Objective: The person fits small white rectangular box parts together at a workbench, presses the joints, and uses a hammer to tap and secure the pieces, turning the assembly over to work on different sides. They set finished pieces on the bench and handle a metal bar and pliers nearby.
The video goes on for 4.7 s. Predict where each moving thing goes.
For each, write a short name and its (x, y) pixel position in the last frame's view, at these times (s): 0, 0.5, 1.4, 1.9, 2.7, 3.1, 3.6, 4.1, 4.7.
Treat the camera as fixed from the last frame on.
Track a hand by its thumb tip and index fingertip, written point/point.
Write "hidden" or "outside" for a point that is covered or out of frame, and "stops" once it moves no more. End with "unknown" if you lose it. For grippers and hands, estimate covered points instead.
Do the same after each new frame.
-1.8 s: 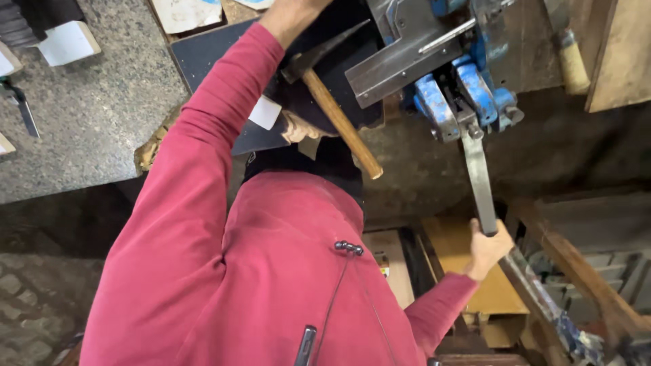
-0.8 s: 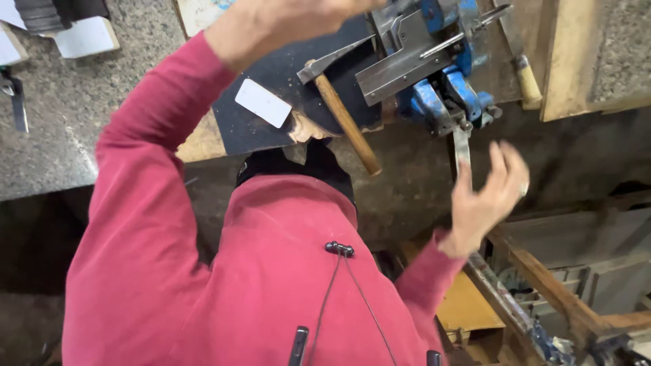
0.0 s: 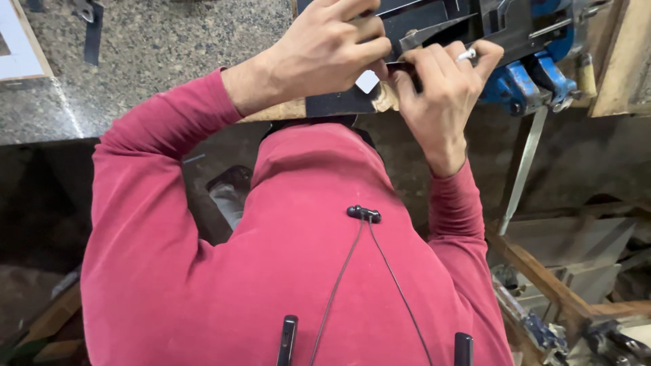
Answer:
white-faced wooden block: (368, 81) (348, 60) (379, 29) (368, 37) (390, 30) (393, 42) (397, 55) (365, 46) (362, 56)
bent dark steel strip: (399, 41) outside outside outside outside (387, 11) (396, 28) (327, 37) (355, 33)
left hand: (370, 66)/(370, 48) outside (320, 4)/(336, 8) (325, 22)/(352, 5) (335, 37)/outside (338, 51)/outside (350, 63)/(351, 11) (334, 52)/(329, 44) (334, 58)/(330, 52)
right hand: (406, 73)/(412, 69) (348, 80)/(362, 39) (361, 61)/(377, 13) (365, 56)/(372, 22) (426, 61)/(456, 21) (435, 70)/(455, 30) (432, 83)/(451, 61) (405, 43)/(386, 30) (385, 44)/(371, 35)

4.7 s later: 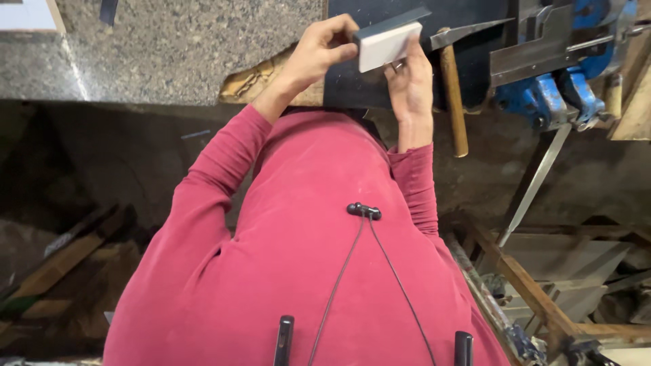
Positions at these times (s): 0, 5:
right hand: (416, 38)/(401, 27) (410, 54)/(391, 16)

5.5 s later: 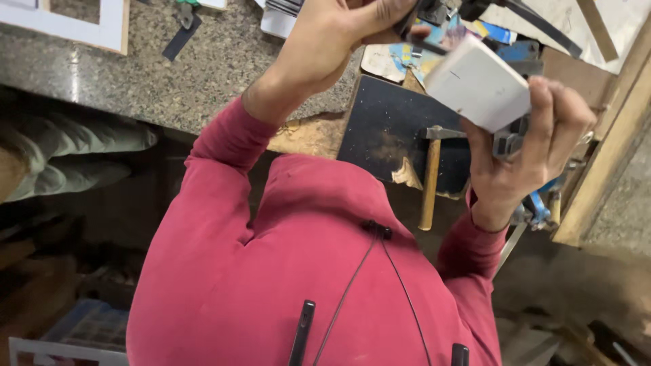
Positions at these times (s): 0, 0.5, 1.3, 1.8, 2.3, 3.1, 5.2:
white-faced wooden block: (478, 84) (480, 89) (467, 98) (454, 100) (443, 92) (417, 125) (381, 146)
bent dark steel strip: (409, 22) (466, 33) (464, 57) (451, 59) (452, 52) (421, 98) hidden
long steel bender lever: (511, 246) (511, 246) (511, 246) (511, 246) (511, 246) (511, 246) (466, 273)
left hand: (393, 0)/(412, 5) (419, 59)/(435, 36) (422, 72)/(414, 63) (425, 76)/(412, 66) (423, 60)/(442, 37) (403, 98)/(415, 84) unknown
right hand: (460, 114)/(533, 82) (455, 120)/(545, 82) (444, 127)/(518, 89) (440, 123)/(484, 91) (433, 127)/(447, 97) (403, 146)/(447, 132) (461, 304)/(470, 313)

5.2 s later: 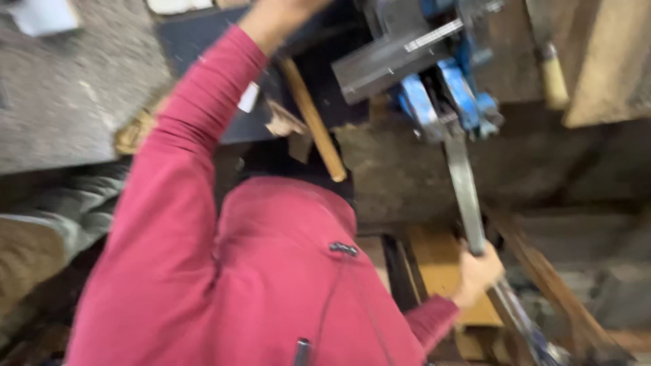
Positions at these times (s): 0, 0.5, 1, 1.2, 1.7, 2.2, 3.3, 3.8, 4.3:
white-faced wooden block: (247, 97) (247, 97) (247, 97) (224, 64) (44, 61) outside (122, 60) (131, 78) (144, 83)
bent dark steel strip: hidden hidden hidden outside outside outside (27, 38) (42, 62) (59, 66)
long steel bender lever: (464, 191) (466, 193) (441, 198) stops
right hand: (464, 231)/(479, 238) (455, 229)/(470, 233) (269, 118)/(265, 92) (217, 97)/(204, 59) (51, 119)/outside outside (152, 113)/(167, 73) (170, 132)/(169, 83) (173, 134)/(186, 77)

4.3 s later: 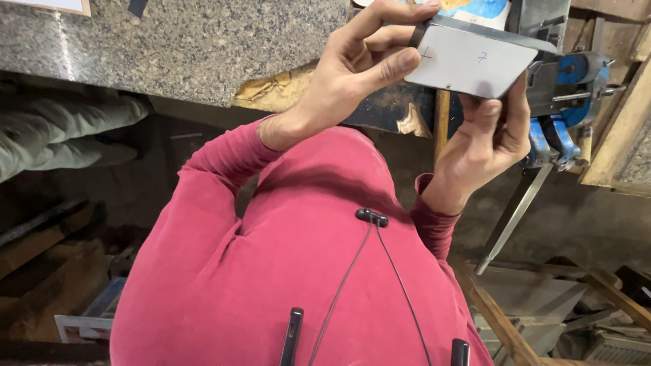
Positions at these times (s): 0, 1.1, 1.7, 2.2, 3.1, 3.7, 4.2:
white-faced wooden block: (470, 61) (432, 70) (397, 97) (404, 106) (411, 105) (422, 95) (412, 67)
bent dark steel strip: (478, 29) (434, 45) (411, 79) (408, 84) (418, 86) (409, 61) (404, 25)
left hand: (412, 61)/(421, 19) (388, 68)/(395, 21) (382, 62)/(382, 50) (375, 77)/(391, 63) (379, 87)/(397, 62) (387, 80)/(409, 46) (385, 49)/(392, 35)
right hand: (496, 103)/(520, 69) (465, 104)/(483, 67) (431, 105)/(429, 106) (446, 117)/(429, 103) (459, 119)/(440, 104) (452, 128)/(441, 98) (425, 108)/(423, 87)

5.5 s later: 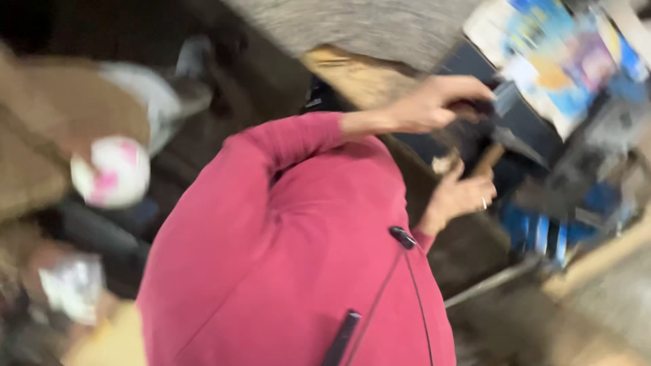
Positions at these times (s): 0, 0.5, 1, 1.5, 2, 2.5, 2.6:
wooden-handled hammer: (489, 160) (558, 324) outside outside outside (381, 359) (379, 358)
bent dark steel strip: (478, 106) (499, 163) (480, 281) (466, 280) (447, 308) (414, 332) (417, 326)
left hand: (470, 112)/(494, 100) (478, 173)/(493, 178) (470, 274)/(474, 278) (456, 285)/(461, 285) (449, 313)/(447, 309) (416, 336)/(415, 333) (418, 332)/(418, 331)
right hand: (469, 146)/(474, 138) (455, 241)/(457, 239) (414, 323)/(410, 321) (406, 313)/(404, 312) (391, 318)/(388, 317) (359, 323)/(356, 321) (358, 322)/(354, 320)

